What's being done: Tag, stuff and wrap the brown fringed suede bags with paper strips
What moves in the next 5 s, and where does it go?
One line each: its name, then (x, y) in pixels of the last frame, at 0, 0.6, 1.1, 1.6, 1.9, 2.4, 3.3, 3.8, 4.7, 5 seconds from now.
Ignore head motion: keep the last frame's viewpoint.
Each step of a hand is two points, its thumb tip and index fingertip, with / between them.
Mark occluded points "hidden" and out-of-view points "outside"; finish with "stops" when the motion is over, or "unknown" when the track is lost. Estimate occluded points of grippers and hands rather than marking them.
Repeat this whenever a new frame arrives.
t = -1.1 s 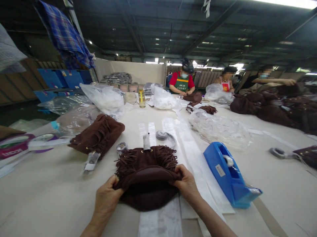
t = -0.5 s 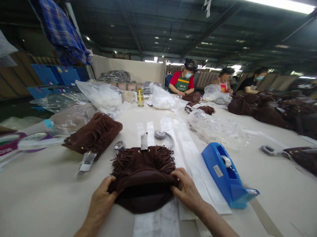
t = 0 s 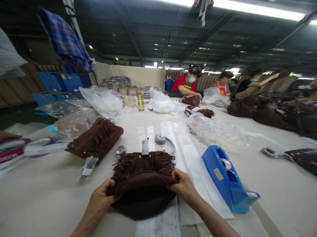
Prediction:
left hand: (120, 192)/(114, 192) (124, 196)/(117, 177) (146, 188)/(145, 190) (146, 213)/(150, 209) (145, 220)/(148, 210) (151, 198)/(155, 181) (152, 197)/(153, 180) (140, 193)/(143, 179) (127, 171)/(127, 160) (138, 208)/(146, 189)
right hand: (169, 183)/(176, 181) (166, 189)/(174, 189) (168, 189)/(175, 190) (174, 211)/(164, 198) (156, 216)/(148, 208) (155, 192)/(152, 179) (166, 158)/(161, 158) (146, 183)/(144, 175) (144, 182)/(144, 173) (148, 185)/(144, 178)

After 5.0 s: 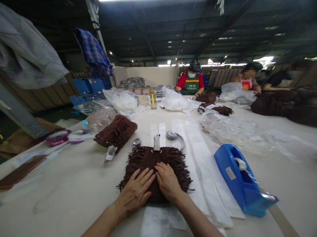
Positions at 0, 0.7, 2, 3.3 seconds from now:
brown fringed suede bag: (156, 172) (152, 174) (152, 171) (157, 164)
left hand: (148, 191)/(156, 177) (134, 184)/(140, 179) (149, 191)/(147, 190) (154, 182)/(162, 167)
right hand: (157, 174)/(154, 168) (166, 195)/(149, 185) (164, 195)/(151, 183) (158, 177)/(151, 174)

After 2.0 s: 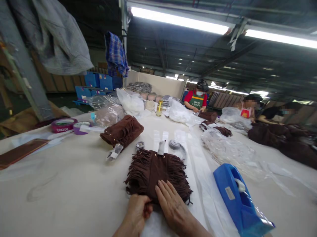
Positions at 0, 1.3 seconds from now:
brown fringed suede bag: (158, 176) (164, 169)
left hand: (153, 196)/(150, 195) (159, 187)/(170, 174)
right hand: (167, 203)/(156, 188) (164, 184)/(157, 179)

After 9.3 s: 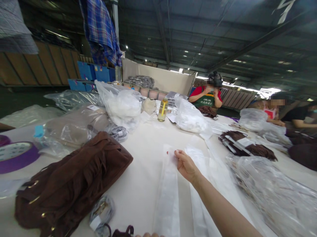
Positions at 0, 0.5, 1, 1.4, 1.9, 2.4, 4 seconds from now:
translucent white paper strip: (169, 191) (170, 194) (171, 194) outside hidden hidden hidden
right hand: (175, 151)/(177, 154) (166, 165)/(169, 166) (171, 153)/(173, 154) outside unknown

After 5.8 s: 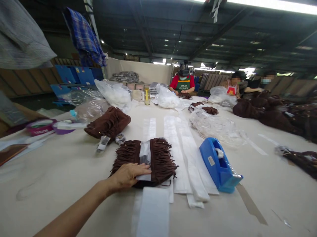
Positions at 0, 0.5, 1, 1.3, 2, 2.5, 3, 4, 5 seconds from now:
white foam padding sheet: hidden (146, 192) (150, 190) (150, 182) (160, 181) (161, 180) hidden hidden hidden
left hand: (133, 179)/(151, 172) (139, 175)/(153, 171) (139, 172)/(152, 168) (138, 173)/(152, 168) (132, 182)/(151, 174) (137, 186)/(151, 174) (135, 184)/(151, 173) (133, 184)/(151, 175) (147, 186)/(150, 180)

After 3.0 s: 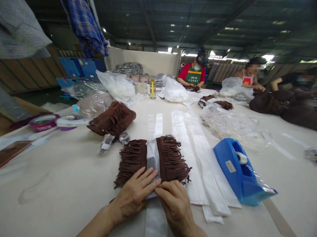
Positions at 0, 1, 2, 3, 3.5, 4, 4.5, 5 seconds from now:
translucent white paper strip: (153, 162) (153, 164) (153, 168) (153, 171) (152, 170) (152, 168) (151, 167) (152, 163)
left hand: (143, 191)/(160, 180) (141, 191)/(161, 182) (157, 196)/(160, 188) (158, 196)/(161, 188) (155, 195)/(161, 188) (154, 196)/(161, 189) (150, 190)/(144, 168) (149, 187)/(152, 174)
right hand: (160, 192)/(153, 190) (162, 210)/(154, 208) (174, 218)/(166, 211) outside outside (163, 235)/(156, 233) (156, 172)/(154, 177) (155, 167)/(156, 173)

